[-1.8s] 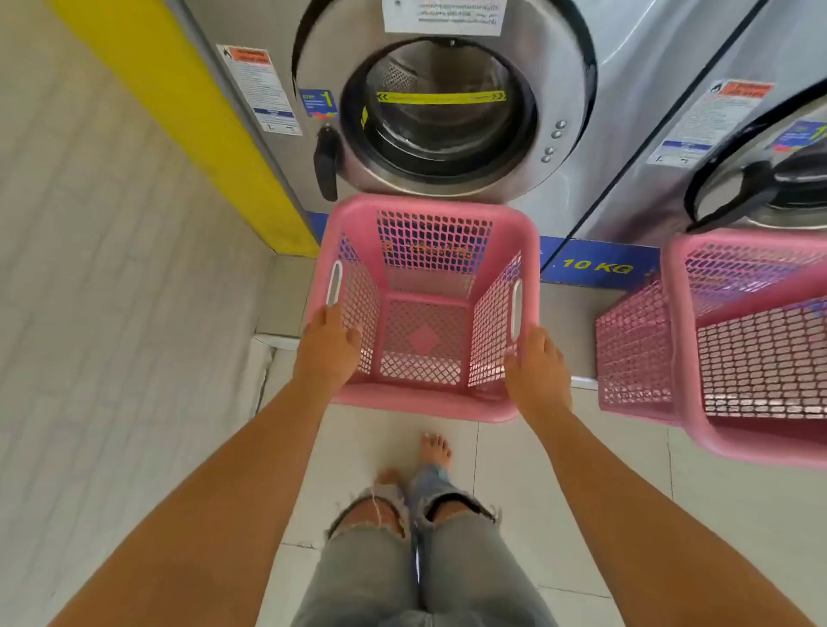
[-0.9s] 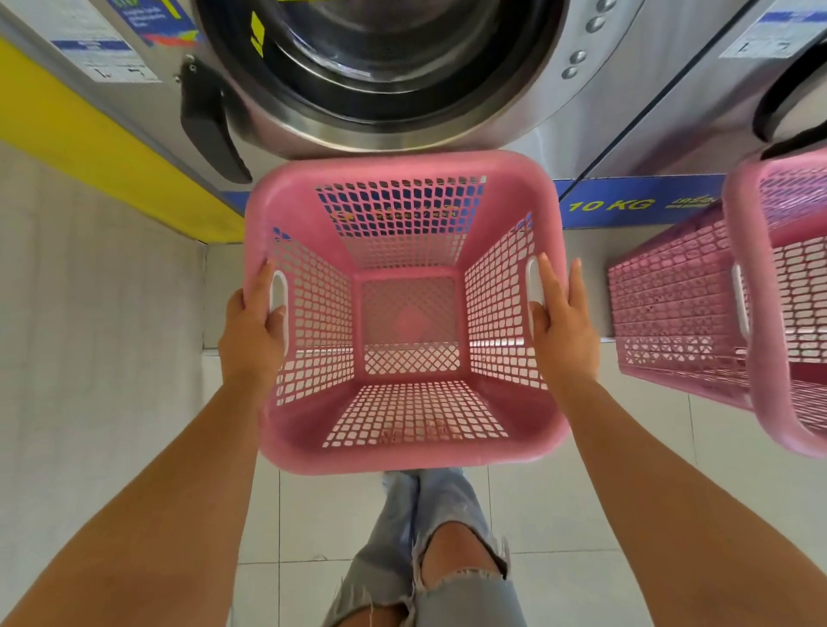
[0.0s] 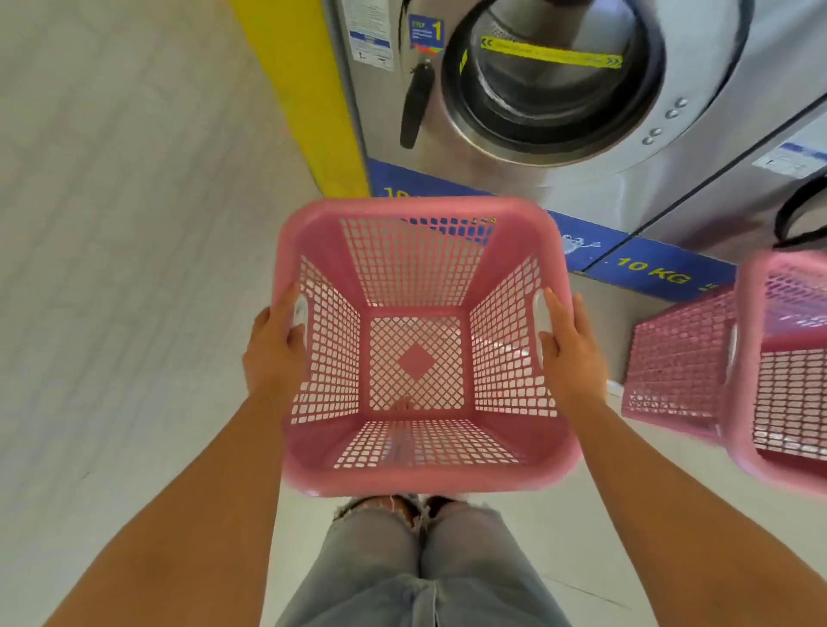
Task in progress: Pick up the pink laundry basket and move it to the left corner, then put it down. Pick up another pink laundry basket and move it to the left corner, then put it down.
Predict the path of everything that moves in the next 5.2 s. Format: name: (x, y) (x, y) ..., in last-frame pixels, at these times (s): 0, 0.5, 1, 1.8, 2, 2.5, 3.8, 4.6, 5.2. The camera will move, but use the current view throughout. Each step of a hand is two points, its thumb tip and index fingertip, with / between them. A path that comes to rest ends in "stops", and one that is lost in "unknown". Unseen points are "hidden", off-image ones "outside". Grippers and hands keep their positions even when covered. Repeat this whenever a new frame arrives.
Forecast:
pink laundry basket: (420, 349) (361, 456) (267, 611) (237, 600) (244, 580) (251, 564) (227, 547) stops
left hand: (296, 324)/(292, 285) (196, 570)/(166, 530) outside outside outside outside outside outside/(662, 582) (822, 445)/(786, 406)
right hand: (547, 337)/(546, 294) (455, 403)/(430, 362) (286, 578)/(246, 550) (208, 575)/(173, 564) (216, 552)/(187, 541) (220, 540)/(193, 533) outside/(373, 616) outside outside

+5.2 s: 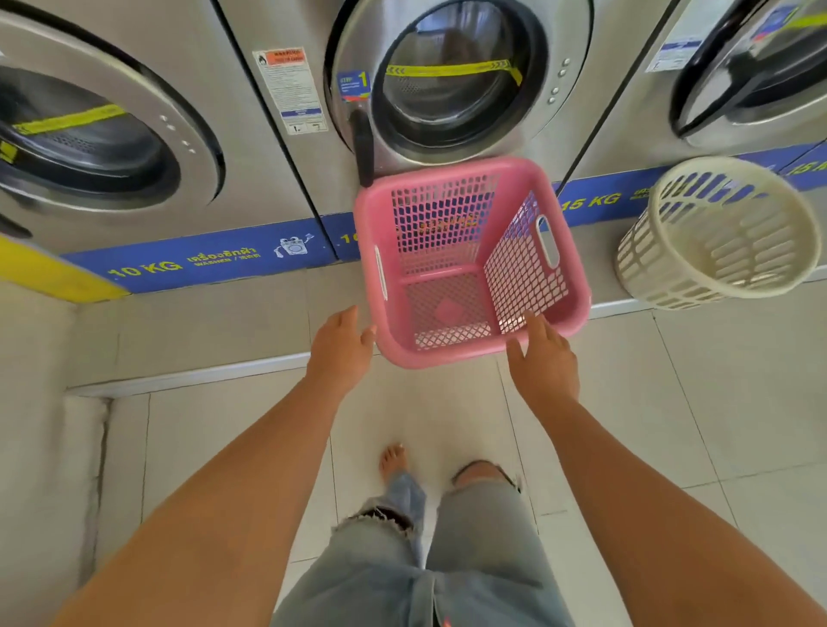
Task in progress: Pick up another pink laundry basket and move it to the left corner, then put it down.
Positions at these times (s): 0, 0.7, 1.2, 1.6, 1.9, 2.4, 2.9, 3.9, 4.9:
pink laundry basket: (465, 265) (465, 265) (454, 290) (459, 315) (442, 344) (308, 460) outside outside outside
left hand: (369, 327)/(352, 309) (402, 272)/(374, 255) (382, 268)/(374, 235) (378, 299)/(367, 267) (343, 354)/(327, 318) outside/(103, 612) outside outside outside
right hand: (513, 340)/(527, 318) (554, 247)/(563, 219) (551, 238)/(544, 210) (560, 254)/(548, 227) (540, 274)/(523, 244) (376, 381)/(344, 350) outside outside outside

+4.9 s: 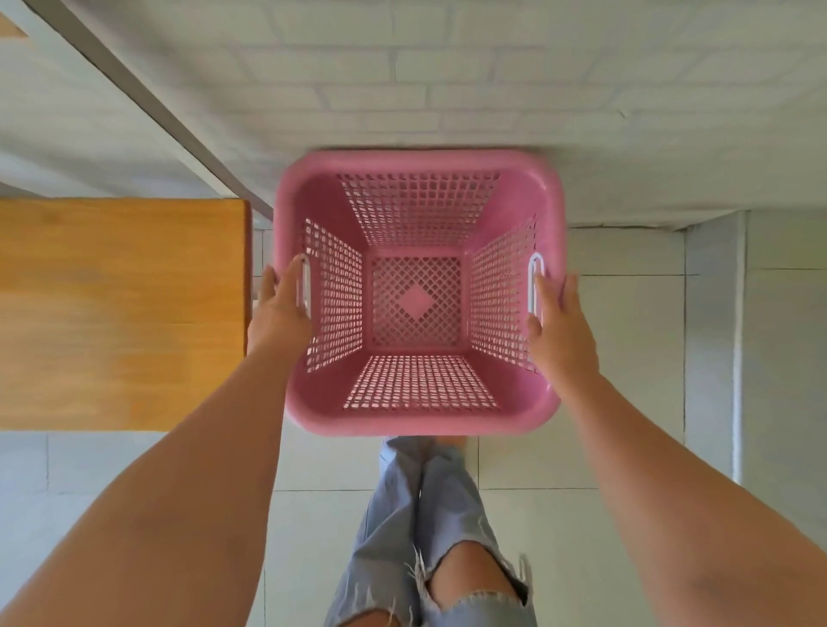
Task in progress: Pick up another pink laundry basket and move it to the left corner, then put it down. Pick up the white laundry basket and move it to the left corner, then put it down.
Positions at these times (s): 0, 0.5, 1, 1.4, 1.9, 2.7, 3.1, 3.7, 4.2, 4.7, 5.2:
left hand: (292, 314)/(300, 255) (335, 338)/(309, 290) (474, 433)/(464, 357) outside/(709, 617) outside outside outside outside outside outside outside
right hand: (532, 315)/(541, 266) (537, 355)/(559, 314) (689, 565)/(733, 515) outside outside outside outside outside outside outside outside

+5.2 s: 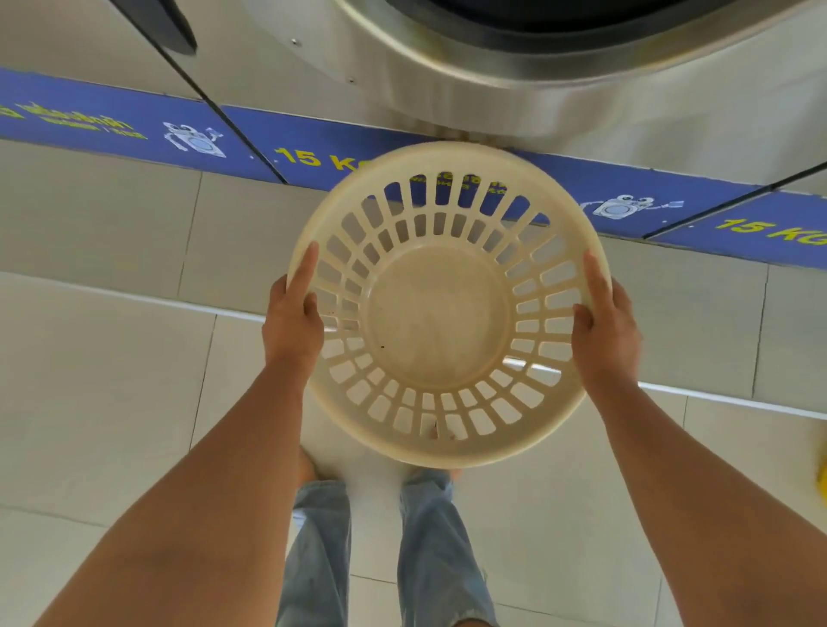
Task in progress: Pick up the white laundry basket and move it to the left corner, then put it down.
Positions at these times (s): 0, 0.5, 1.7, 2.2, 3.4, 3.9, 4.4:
round white laundry basket: (446, 306) (283, 395) outside outside outside outside outside
left hand: (305, 296)/(305, 243) (76, 429)/(69, 372) outside outside outside outside outside
right hand: (584, 307)/(599, 255) (427, 353)/(408, 290) outside outside outside outside outside

